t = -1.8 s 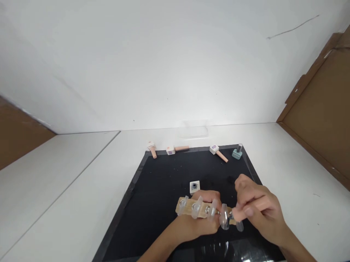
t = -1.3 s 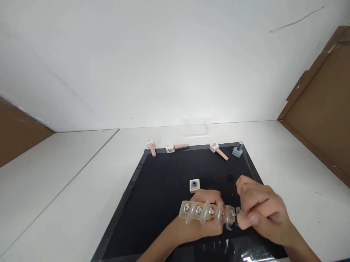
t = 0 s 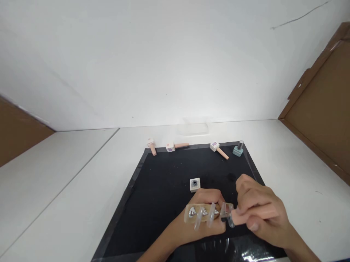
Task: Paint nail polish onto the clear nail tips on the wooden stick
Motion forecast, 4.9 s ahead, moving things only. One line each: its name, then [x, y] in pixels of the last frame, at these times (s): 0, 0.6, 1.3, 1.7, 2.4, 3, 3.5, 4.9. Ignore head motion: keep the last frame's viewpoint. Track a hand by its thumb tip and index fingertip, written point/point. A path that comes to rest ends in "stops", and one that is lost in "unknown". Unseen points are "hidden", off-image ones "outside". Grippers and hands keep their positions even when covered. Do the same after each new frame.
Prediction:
wooden stick with clear nail tips: [211, 213] [208, 213] [213, 212] [209, 209] [207, 215] [209, 215] [208, 219] [210, 222]
pink nail polish brush cap: [250, 214] [250, 214] [245, 219] [247, 215] [255, 218] [249, 212] [247, 209] [247, 201]
left hand: [228, 225]/[219, 221] [227, 224]/[218, 221] [229, 226]/[224, 217] [223, 226]/[215, 218] [218, 235]/[209, 223] [218, 239]/[209, 224] [219, 245]/[208, 228] [219, 240]/[210, 230]
right hand: [246, 223]/[237, 224] [249, 224]/[236, 224] [248, 242]/[230, 228] [249, 231]/[233, 224] [261, 226]/[243, 234] [243, 218]/[233, 221] [243, 209]/[234, 221] [241, 196]/[238, 213]

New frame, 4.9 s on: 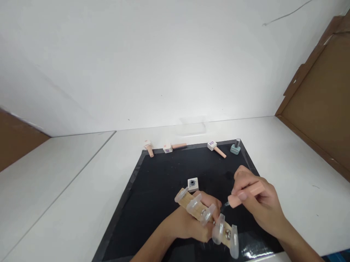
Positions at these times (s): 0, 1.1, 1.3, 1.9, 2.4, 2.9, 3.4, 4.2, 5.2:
wooden stick with clear nail tips: [207, 218] [210, 217] [210, 216] [216, 212] [219, 214] [217, 225] [214, 223] stops
pink nail polish brush cap: [244, 194] [244, 207] [244, 193] [258, 220] [256, 227] [265, 229] [260, 210] [221, 193] [218, 201]
white square nail polish bottle: [192, 184] [192, 184] [192, 184] [192, 184] [192, 184] [192, 184] [192, 184] [190, 188] [193, 197]
left hand: [218, 236]/[209, 227] [221, 240]/[213, 229] [223, 238]/[215, 230] [238, 232]/[235, 216] [223, 247]/[211, 223] [209, 254]/[204, 245] [177, 226]/[184, 198] [194, 206]/[191, 187] [197, 227]/[198, 196]
right hand: [238, 189]/[236, 207] [230, 197]/[241, 223] [236, 183]/[243, 208] [250, 231]/[249, 210] [243, 235]/[253, 223] [257, 233]/[270, 236] [253, 211]/[267, 203] [228, 196]/[223, 186] [221, 203]/[220, 198]

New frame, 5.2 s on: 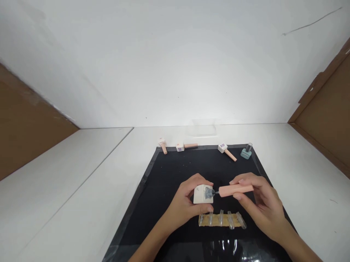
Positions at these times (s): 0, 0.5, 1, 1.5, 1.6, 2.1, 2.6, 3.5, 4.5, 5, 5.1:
wooden stick with clear nail tips: [221, 220] [221, 220] [221, 220] [221, 220] [221, 220] [221, 220] [221, 220] [221, 220] [221, 220] [220, 218] [220, 210]
pink nail polish brush cap: [235, 190] [234, 192] [232, 190] [229, 192] [229, 192] [228, 198] [229, 204] [239, 184] [261, 178] [271, 183] [281, 199]
white square nail polish bottle: [203, 194] [203, 195] [202, 197] [200, 200] [199, 201] [198, 207] [198, 216] [202, 187] [196, 182] stops
left hand: [216, 210]/[214, 188] [216, 210]/[213, 196] [211, 210]/[203, 202] [201, 211]/[201, 208] [197, 212]/[203, 210] [190, 216]/[205, 219] [184, 222]/[205, 231] [213, 199]/[211, 185] [188, 233]/[192, 198] [212, 243]/[203, 202] [214, 238]/[201, 197]
right hand: [237, 193]/[237, 188] [235, 197]/[237, 197] [235, 196]/[235, 197] [237, 194]/[239, 200] [237, 194]/[239, 202] [239, 198]/[243, 210] [239, 202]/[247, 215] [240, 189]/[246, 188] [263, 179]/[261, 177] [275, 185]/[260, 181] [280, 204]/[267, 191]

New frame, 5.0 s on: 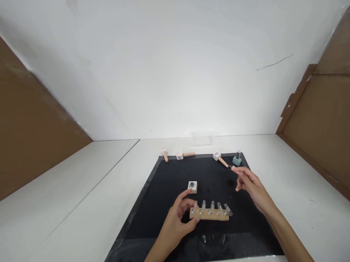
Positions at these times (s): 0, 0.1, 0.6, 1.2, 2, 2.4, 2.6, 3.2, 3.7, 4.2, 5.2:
wooden stick with clear nail tips: [210, 214] [210, 206] [215, 194] [201, 185] [186, 188] [190, 193] [192, 194] [193, 196] [198, 199] stops
pink nail polish brush cap: [237, 171] [242, 180] [240, 184] [229, 176] [225, 154] [214, 166] [214, 169] [216, 169] [217, 170] [219, 170] [215, 172]
left hand: [197, 216]/[193, 190] [197, 208]/[191, 185] [202, 198]/[195, 176] [223, 186]/[218, 183] [205, 180]/[202, 181] [208, 188]/[207, 185] [208, 185]/[206, 187] [206, 183]/[205, 188] [208, 186]/[208, 190] [207, 186]/[208, 189] [204, 184]/[203, 188]
right hand: [237, 171]/[232, 171] [239, 182]/[235, 177] [235, 195]/[238, 176] [219, 188]/[225, 169] [226, 153]/[221, 157] [213, 167]/[208, 174] [211, 172]/[209, 171] [209, 167]/[217, 178] [210, 168]/[215, 175] [211, 169]/[218, 176] [207, 172]/[218, 179]

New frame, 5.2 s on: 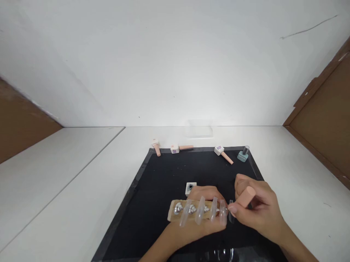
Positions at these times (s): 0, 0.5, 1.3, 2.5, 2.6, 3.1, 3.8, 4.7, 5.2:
wooden stick with clear nail tips: [202, 210] [201, 211] [200, 214] [200, 217] [199, 217] [198, 214] [197, 214] [193, 207] [188, 208]
pink nail polish brush cap: [243, 200] [239, 196] [240, 193] [240, 201] [241, 197] [250, 184] [247, 185] [251, 187] [253, 190]
left hand: [218, 208]/[217, 217] [214, 204]/[216, 213] [218, 209]/[218, 217] [221, 212]/[219, 217] [221, 213]/[218, 217] [218, 207]/[220, 213] [217, 210]/[220, 215] [220, 215]/[217, 217] [217, 216]/[211, 219]
right hand: [228, 199]/[251, 215] [225, 195]/[250, 213] [226, 189]/[245, 207] [225, 199]/[245, 213] [225, 194]/[245, 211] [247, 185]/[245, 197] [240, 187]/[240, 197] [248, 188]/[245, 183] [252, 194]/[249, 185]

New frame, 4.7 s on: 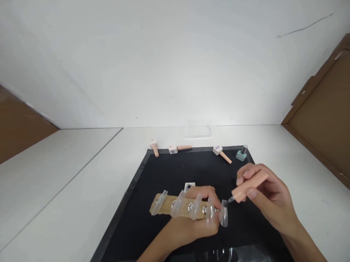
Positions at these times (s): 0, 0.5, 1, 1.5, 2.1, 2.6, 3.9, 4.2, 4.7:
wooden stick with clear nail tips: [190, 208] [185, 209] [187, 208] [186, 205] [184, 199] [186, 195] [193, 199] stops
pink nail polish brush cap: [249, 186] [251, 189] [246, 193] [244, 197] [248, 193] [243, 197] [245, 195] [245, 192] [248, 194]
left hand: [219, 215]/[215, 218] [216, 216]/[209, 220] [220, 222]/[213, 221] [218, 216]/[213, 217] [220, 211]/[208, 210] [221, 209]/[211, 203] [225, 218]/[213, 212] [224, 220]/[212, 214] [225, 216]/[214, 216]
right hand: [247, 188]/[243, 182] [250, 194]/[247, 184] [243, 197]/[243, 188] [244, 204]/[243, 196] [248, 195]/[247, 188] [238, 201]/[241, 197] [240, 198]/[241, 192] [241, 195]/[244, 190] [238, 197]/[244, 195]

